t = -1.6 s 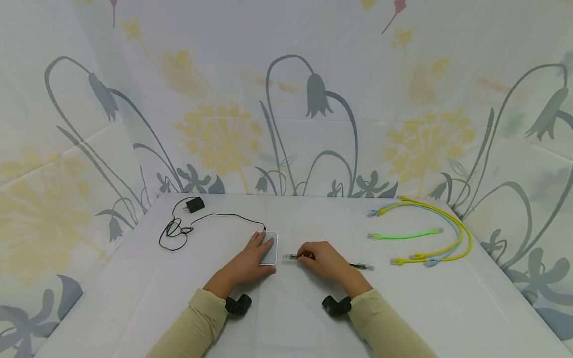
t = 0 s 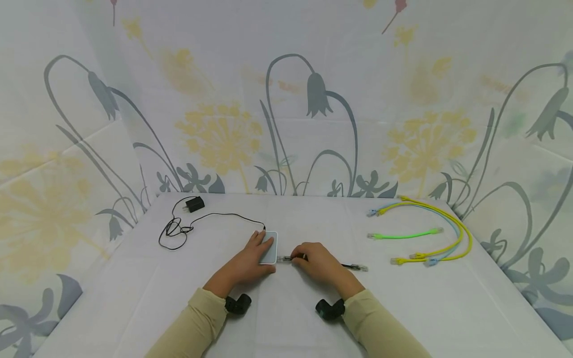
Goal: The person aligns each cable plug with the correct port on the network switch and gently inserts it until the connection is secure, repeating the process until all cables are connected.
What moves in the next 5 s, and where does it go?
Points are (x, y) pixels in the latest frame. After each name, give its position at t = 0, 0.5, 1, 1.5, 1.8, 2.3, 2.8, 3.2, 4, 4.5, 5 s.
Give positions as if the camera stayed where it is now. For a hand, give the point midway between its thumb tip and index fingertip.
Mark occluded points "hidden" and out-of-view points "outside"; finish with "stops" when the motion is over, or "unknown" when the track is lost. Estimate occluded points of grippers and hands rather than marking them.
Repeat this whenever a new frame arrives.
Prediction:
right hand: (294, 258) (292, 258) (291, 258) (291, 258) (290, 258) (290, 258) (290, 258) (291, 258) (299, 254) (308, 248) (315, 244)

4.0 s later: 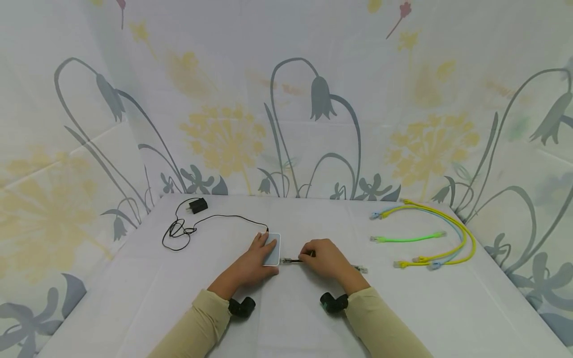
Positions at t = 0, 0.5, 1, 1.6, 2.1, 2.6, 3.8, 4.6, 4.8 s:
right hand: (302, 256) (311, 250) (318, 246) (327, 240) (335, 237) (344, 233) (373, 230) (381, 237) (382, 237)

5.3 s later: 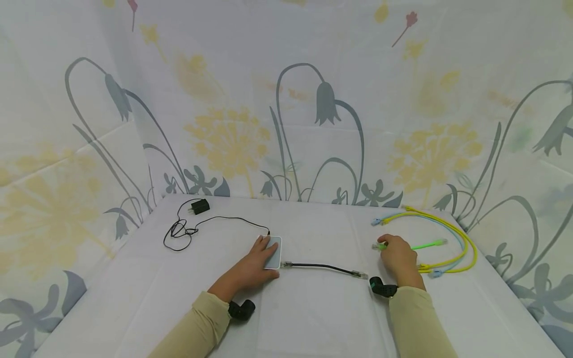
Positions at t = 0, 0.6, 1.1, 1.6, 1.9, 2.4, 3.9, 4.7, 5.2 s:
short green ethernet cable: (410, 248) (406, 249) (401, 248) (393, 248) (389, 247) (382, 247) (366, 248) (357, 248) (352, 249)
right hand: (384, 245) (378, 245) (372, 245) (363, 245) (360, 244) (353, 244) (338, 245) (330, 247) (325, 247)

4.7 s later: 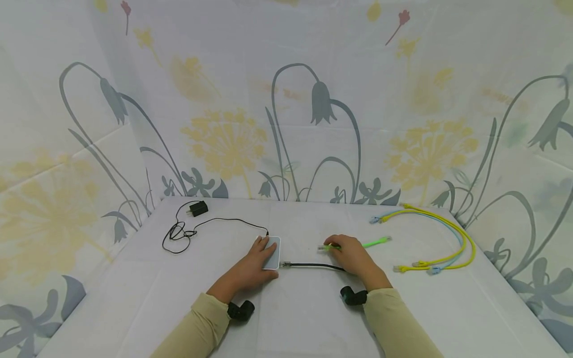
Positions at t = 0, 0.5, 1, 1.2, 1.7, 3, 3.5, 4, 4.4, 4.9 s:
short green ethernet cable: (355, 247) (350, 247) (351, 252) (350, 252) (345, 253) (333, 256) (328, 257) (325, 258) stops
right hand: (328, 246) (323, 246) (321, 247) (320, 249) (317, 251) (304, 252) (299, 255) (295, 256) stops

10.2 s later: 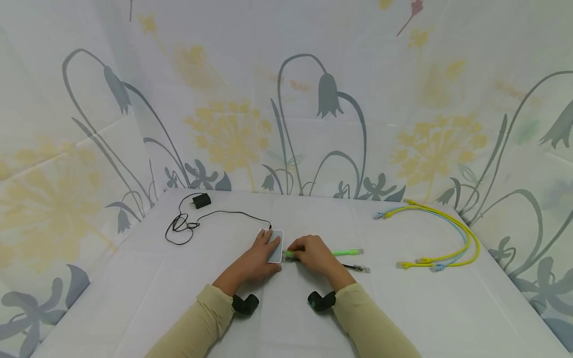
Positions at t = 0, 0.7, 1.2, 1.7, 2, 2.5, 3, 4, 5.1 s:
right hand: (292, 251) (293, 251) (298, 251) (309, 252) (313, 252) (323, 248) (337, 243) (365, 237) (395, 235)

